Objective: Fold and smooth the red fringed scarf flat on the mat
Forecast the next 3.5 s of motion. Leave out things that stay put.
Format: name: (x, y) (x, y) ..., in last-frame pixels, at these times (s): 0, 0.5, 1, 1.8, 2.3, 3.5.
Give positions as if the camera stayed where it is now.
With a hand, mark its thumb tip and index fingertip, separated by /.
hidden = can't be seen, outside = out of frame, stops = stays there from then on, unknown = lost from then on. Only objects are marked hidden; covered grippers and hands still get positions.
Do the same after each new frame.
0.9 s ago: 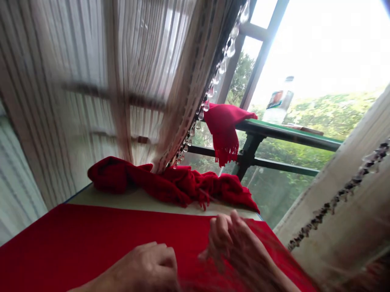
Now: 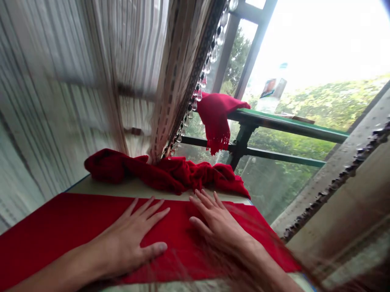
red fringed scarf: (174, 239) (165, 239) (169, 232) (166, 230) (168, 235) (167, 240)
left hand: (164, 245)/(169, 210) (156, 225)/(150, 200) (163, 237)/(167, 209) (168, 243)/(170, 210) (160, 229)/(163, 205) (161, 228)/(160, 204)
right hand: (189, 221)/(188, 198) (179, 238)/(178, 208) (180, 238)/(176, 211) (172, 230)/(173, 204) (177, 232)/(179, 207) (176, 235)/(180, 209)

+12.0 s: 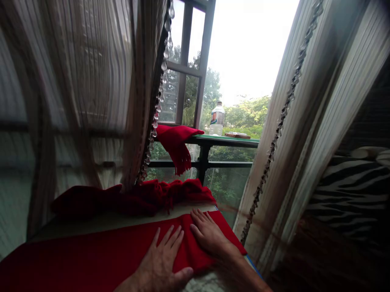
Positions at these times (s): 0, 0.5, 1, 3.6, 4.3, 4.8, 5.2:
red fringed scarf: (137, 255) (137, 256) (157, 259) (128, 254) (131, 254) (133, 253) (136, 252)
left hand: (190, 273)/(185, 234) (197, 268)/(187, 230) (141, 247)/(145, 224) outside outside outside unknown

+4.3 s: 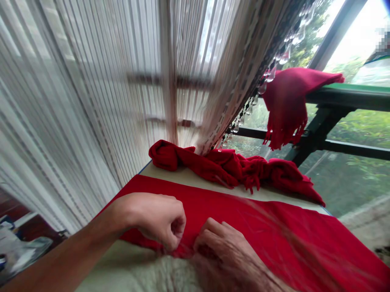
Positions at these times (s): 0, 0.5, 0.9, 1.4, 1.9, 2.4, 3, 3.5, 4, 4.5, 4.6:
red fringed scarf: (225, 217) (229, 218) (229, 217) (231, 218) (231, 219) stops
left hand: (168, 246)/(171, 248) (181, 257)/(185, 250) unknown
right hand: (197, 258)/(196, 256) (198, 247)/(196, 254) (197, 246)/(195, 251) (199, 255)/(196, 252) (200, 250)/(199, 254) (195, 259)/(198, 256) (194, 268)/(199, 263) (198, 264)/(200, 267) (198, 265)/(199, 263) (198, 265)/(200, 265) (200, 259)/(204, 262)

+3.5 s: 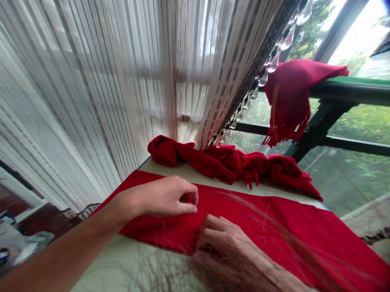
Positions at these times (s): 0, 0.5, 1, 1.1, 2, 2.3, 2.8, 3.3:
red fringed scarf: (230, 216) (232, 216) (232, 216) (232, 216) (216, 223) (212, 221) (213, 210) (214, 206)
left hand: (192, 209)/(192, 210) (187, 190)/(196, 184) (190, 207)/(195, 188) (193, 212)/(195, 190) (201, 228)/(202, 234) (204, 196)/(210, 189) (217, 219)/(213, 190) (214, 224)/(215, 193)
right hand: (196, 257)/(198, 260) (196, 258)/(197, 256) (196, 258)/(198, 258) (198, 252)/(202, 255) (218, 208)/(208, 201) (226, 206)/(213, 195) (216, 216)/(212, 191) (212, 226)/(209, 195)

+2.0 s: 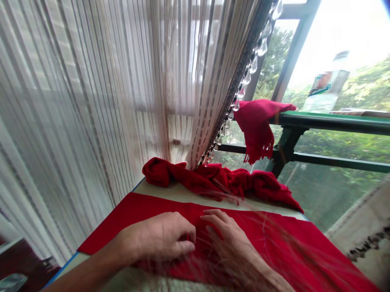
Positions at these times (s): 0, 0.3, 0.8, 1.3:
red fringed scarf: (204, 242) (201, 240) (203, 229) (204, 225)
left hand: (190, 247)/(191, 253) (193, 215)/(200, 208) (206, 237)/(203, 208) (203, 243)/(205, 211)
right hand: (207, 227)/(198, 220) (214, 224)/(203, 213) (206, 235)/(202, 209) (203, 246)/(200, 213)

